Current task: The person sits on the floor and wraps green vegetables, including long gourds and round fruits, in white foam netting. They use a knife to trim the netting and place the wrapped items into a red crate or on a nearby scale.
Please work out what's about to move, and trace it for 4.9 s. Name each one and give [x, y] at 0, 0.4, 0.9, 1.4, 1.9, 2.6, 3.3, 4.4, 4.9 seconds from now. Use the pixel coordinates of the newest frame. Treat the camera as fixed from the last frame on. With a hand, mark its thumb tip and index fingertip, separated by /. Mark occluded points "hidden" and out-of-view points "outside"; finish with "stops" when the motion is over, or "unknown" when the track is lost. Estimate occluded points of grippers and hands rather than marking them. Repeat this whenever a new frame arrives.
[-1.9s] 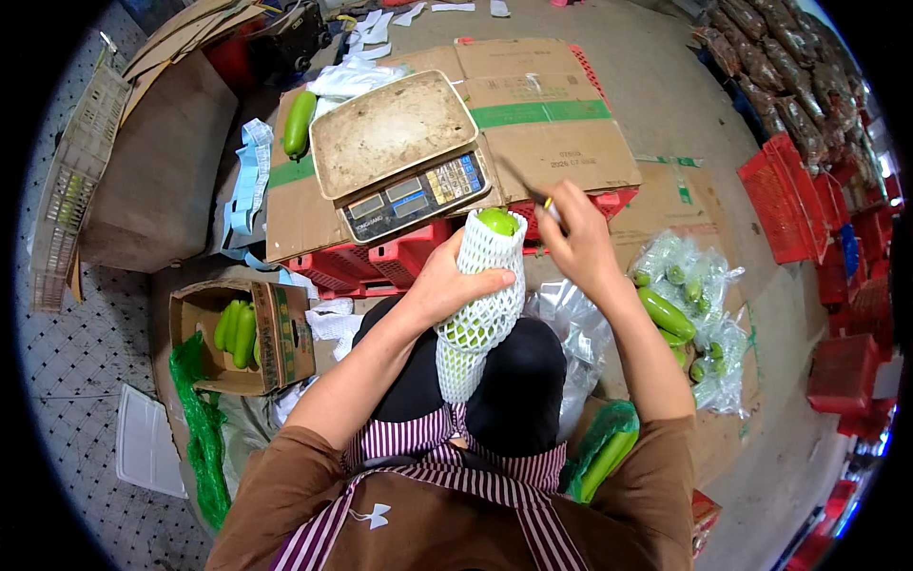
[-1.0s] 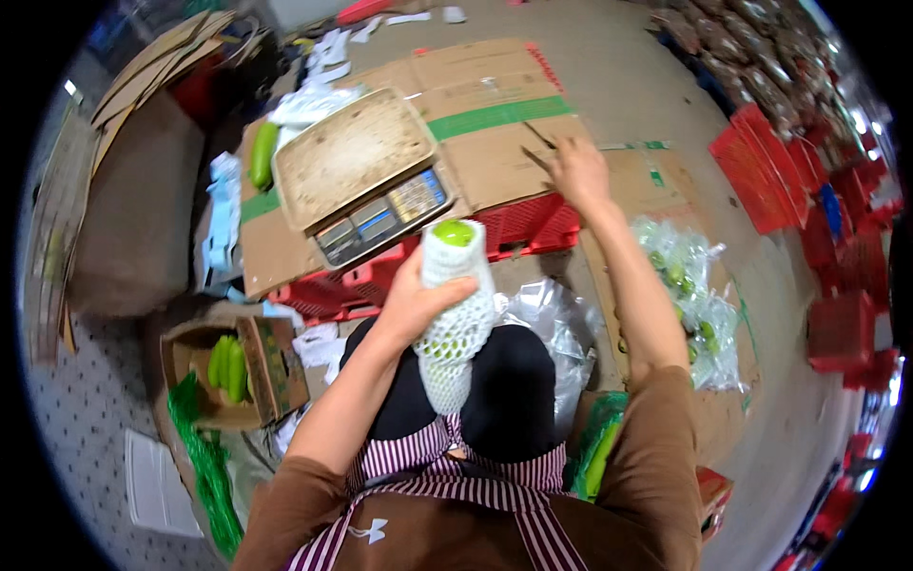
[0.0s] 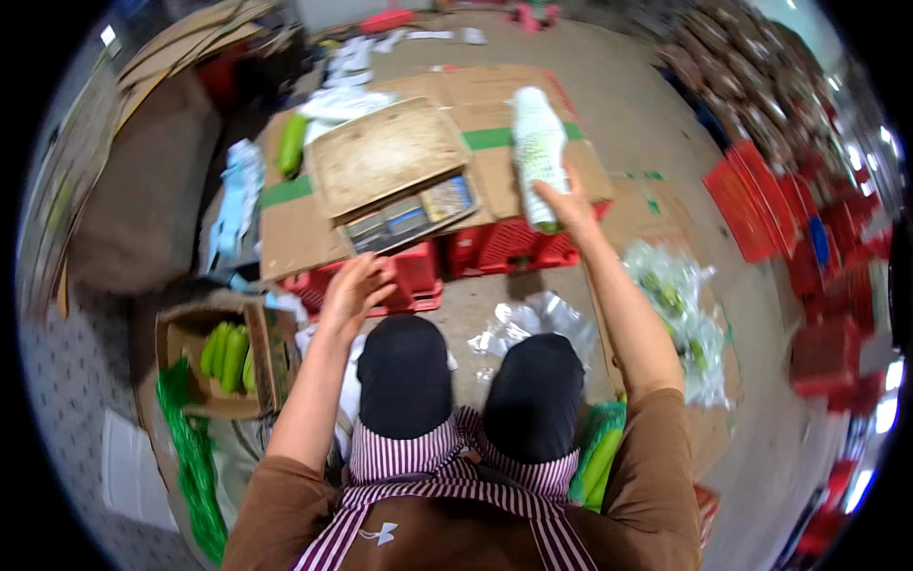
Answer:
green gourd wrapped in white foam net: [539, 154] [501, 142] [507, 148] stops
white foam net sleeve: hidden hidden hidden hidden hidden hidden hidden [585, 280] [563, 267]
flat white foam net sleeve: hidden hidden hidden [364, 396] [378, 364] [352, 360] hidden hidden hidden
left hand: [362, 256]/[375, 256] [376, 253]/[387, 256] [336, 259]/[340, 254] [365, 403]/[341, 408] [382, 397]/[377, 388] [300, 441]/[289, 426] [370, 352]/[371, 349] [558, 268]/[558, 251] [569, 271]/[572, 281]
right hand: [535, 183]/[557, 160] [497, 179]/[499, 153] [470, 225]/[460, 204] [487, 271]/[477, 261] [492, 267]/[483, 259] [478, 272]/[469, 264] [471, 280]/[462, 270] [594, 294]/[593, 287] [576, 304]/[580, 297]

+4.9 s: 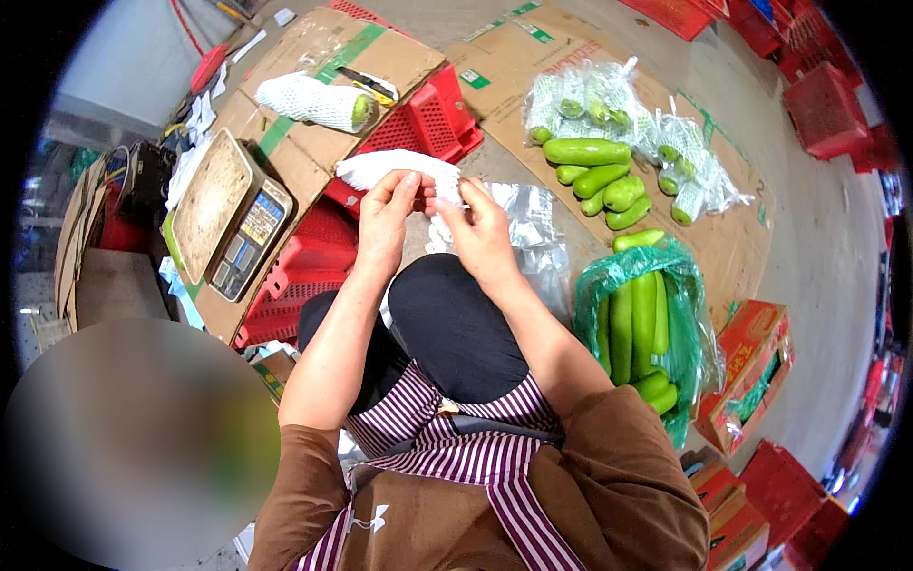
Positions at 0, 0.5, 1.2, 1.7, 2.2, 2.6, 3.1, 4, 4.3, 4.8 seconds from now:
thick green gourd: [643, 325] [643, 325] [643, 325] [644, 321] [661, 296] [422, 272] [347, 288] [271, 307] [249, 300] [244, 307]
white foam net sleeve: [402, 176] [450, 178] [393, 189] [392, 193] [391, 197] [360, 210] [281, 231] [325, 274] [307, 255] [300, 266]
left hand: [412, 175]/[428, 181] [442, 194]/[437, 162] [348, 172]/[380, 164] unknown
right hand: [439, 204]/[447, 192] [476, 182]/[456, 175] [640, 305]/[650, 299] [635, 316]/[654, 303] [693, 264]/[643, 245] [500, 170]/[473, 174] [384, 205]/[387, 216] [277, 194]/[294, 131] [354, 153]/[345, 164] [250, 230]/[263, 184]

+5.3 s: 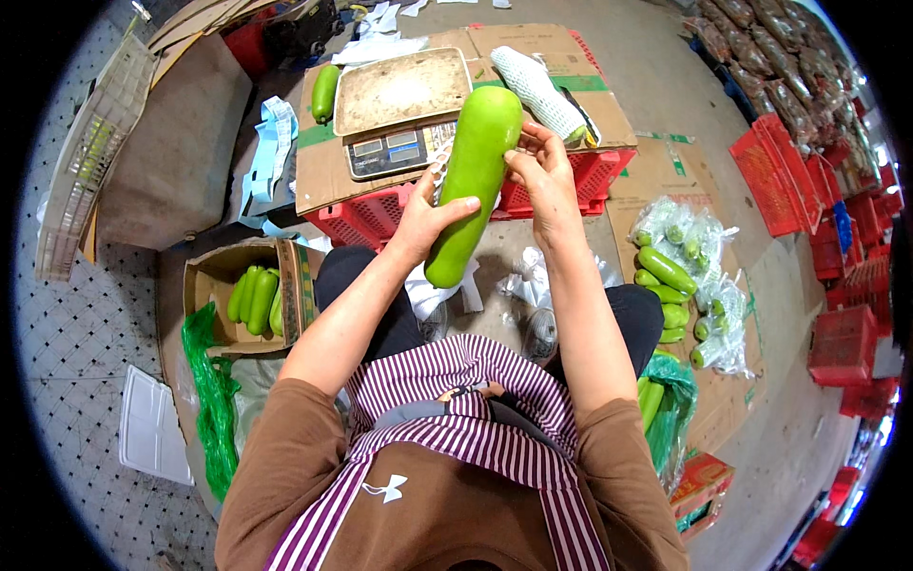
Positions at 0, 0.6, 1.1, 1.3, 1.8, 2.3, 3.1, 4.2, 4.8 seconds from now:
knife with yellow and white handle: [582, 117] [582, 117] [582, 117] [582, 117] [582, 117] [582, 117] [615, 126] [612, 177] [537, 134]
thick green gourd: [472, 187] [442, 184] [478, 210] [475, 203] [504, 171] [459, 176] [427, 148] [413, 176] [479, 250]
white foam net sleeve: [444, 168] [497, 169] [509, 154] [486, 161] [505, 145] [456, 162] [414, 138] [404, 155] [473, 230]
left hand: [474, 199]/[467, 162] [419, 148]/[457, 163] [487, 216]/[486, 175] [475, 188]/[474, 166] [464, 201]/[473, 176] [441, 147]/[475, 154] [391, 118]/[422, 114] [383, 146]/[418, 145] [456, 211]/[483, 214]
right hand: [515, 150]/[520, 128] [548, 158]/[516, 158] [535, 128]/[534, 111] [488, 232]/[469, 211] [502, 222]/[536, 184] [559, 162]/[557, 156] [617, 144]/[595, 132] [601, 190]/[596, 207] [521, 137]/[533, 125]

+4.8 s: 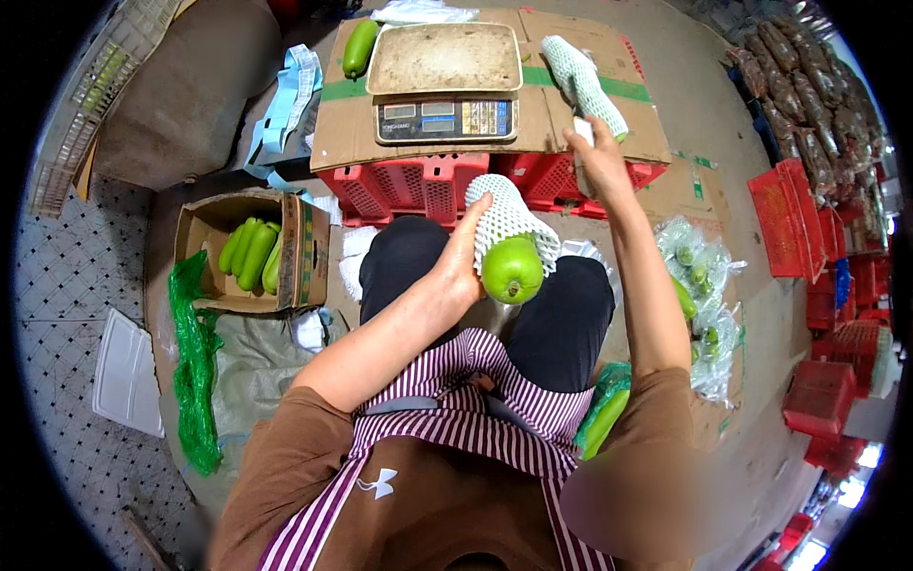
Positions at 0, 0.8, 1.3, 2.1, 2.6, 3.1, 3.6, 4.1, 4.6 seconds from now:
knife with yellow and white handle: [582, 131] [607, 338] [561, 357] [595, 172] [535, 117] stops
thick green gourd: [508, 240] [536, 313] stops
white foam net sleeve: [505, 217] [538, 287] [536, 283] [529, 285] stops
white foam net sleeve: hidden hidden hidden hidden hidden [370, 238] [446, 393] [510, 431] [573, 399]
left hand: [491, 194]/[516, 202] [513, 264]/[553, 280] [511, 263]/[554, 293] [494, 308]/[532, 328] [356, 274]/[359, 275] [368, 248]/[370, 243] [429, 400]/[423, 387] [528, 407]/[540, 382] [522, 339]/[525, 345]
right hand: [567, 130]/[579, 121] [619, 356]/[606, 326] [579, 358]/[562, 353] [597, 167]/[596, 152] [582, 136]/[577, 122] [666, 265]/[662, 250] [461, 397]/[471, 354] [527, 405]/[528, 380] [627, 411]/[614, 396]

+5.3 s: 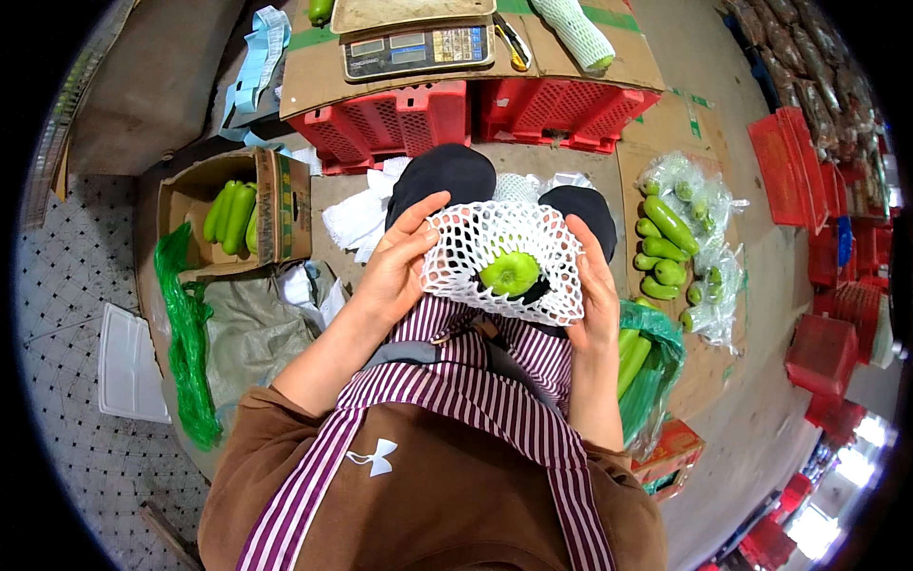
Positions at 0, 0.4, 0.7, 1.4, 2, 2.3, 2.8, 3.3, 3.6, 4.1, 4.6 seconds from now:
thick green gourd: [511, 257] [513, 251] [521, 188] [393, 158] [380, 185] [362, 199] [319, 212] [309, 216] hidden hidden hidden
white foam net sleeve: [515, 190] [518, 196] [455, 165] [355, 126] [346, 141] [323, 129] [310, 145] hidden hidden hidden hidden
white foam net sleeve: [504, 260] [513, 252] [518, 211] [390, 156] [388, 192] [377, 222] [323, 232] [308, 216] hidden hidden hidden
long pale green gourd: hidden hidden hidden hidden hidden hidden [617, 366] [617, 366] [611, 369] [621, 376] [689, 300]
left hand: [437, 233]/[451, 200] [481, 283]/[502, 217] [536, 230]/[519, 160] [325, 122]/[357, 102] [315, 147]/[375, 130] [297, 156]/[362, 133] [267, 160]/[305, 144] [317, 190]/[303, 195] [338, 200]/[319, 197] [311, 196]/[302, 187] [501, 94]/[506, 76]
right hand: [583, 254]/[569, 220] [547, 257]/[548, 223] [555, 218]/[562, 180] [481, 233]/[498, 176] [407, 252]/[429, 190] [402, 238]/[429, 176] [344, 269]/[357, 220] [623, 375]/[625, 376] [585, 364]/[603, 367] [619, 384]/[614, 377] [710, 315]/[681, 282]

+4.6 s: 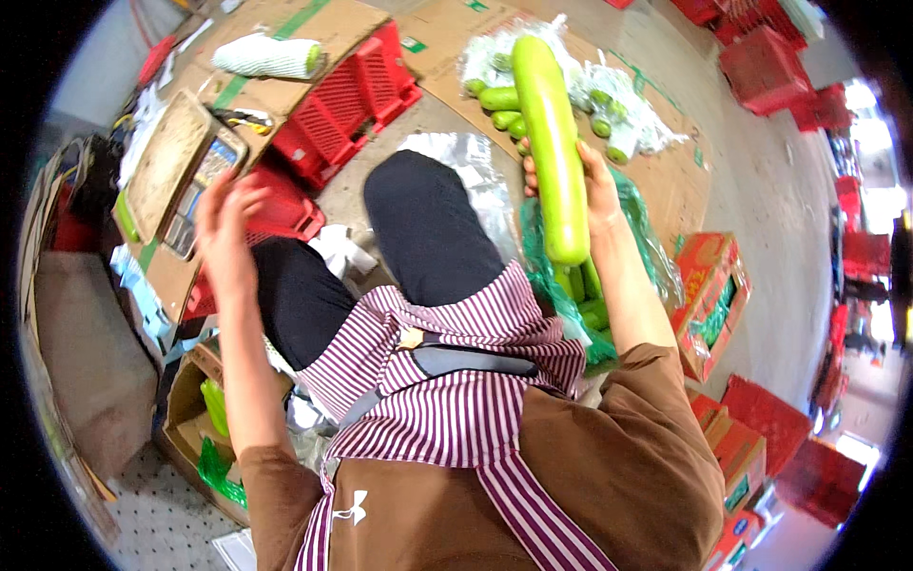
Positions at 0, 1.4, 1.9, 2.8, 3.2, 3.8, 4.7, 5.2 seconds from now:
knife with yellow and white handle: [245, 118] [245, 118] [254, 116] [240, 236] [266, 122] [257, 112] stops
long pale green gourd: [552, 150] [190, 190] [182, 190] [187, 229] [175, 245] [157, 263] [248, 223] [248, 207]
white foam net sleeve: hidden hidden hidden hidden hidden hidden [271, 189] [278, 146]
left hand: [236, 190]/[236, 170] [203, 192]/[193, 180] [196, 188]/[177, 183] [154, 235]/[173, 219] [143, 254]/[163, 233] [125, 270]/[145, 245] [230, 228]/[254, 202] [217, 204]/[254, 182]
right hand: [584, 142]/[530, 143] [278, 144]/[280, 145] [268, 120]/[268, 105] [250, 246]/[255, 225] [273, 135]/[291, 134] [294, 212]/[302, 208] [295, 182]/[290, 183] [294, 239]/[278, 211]

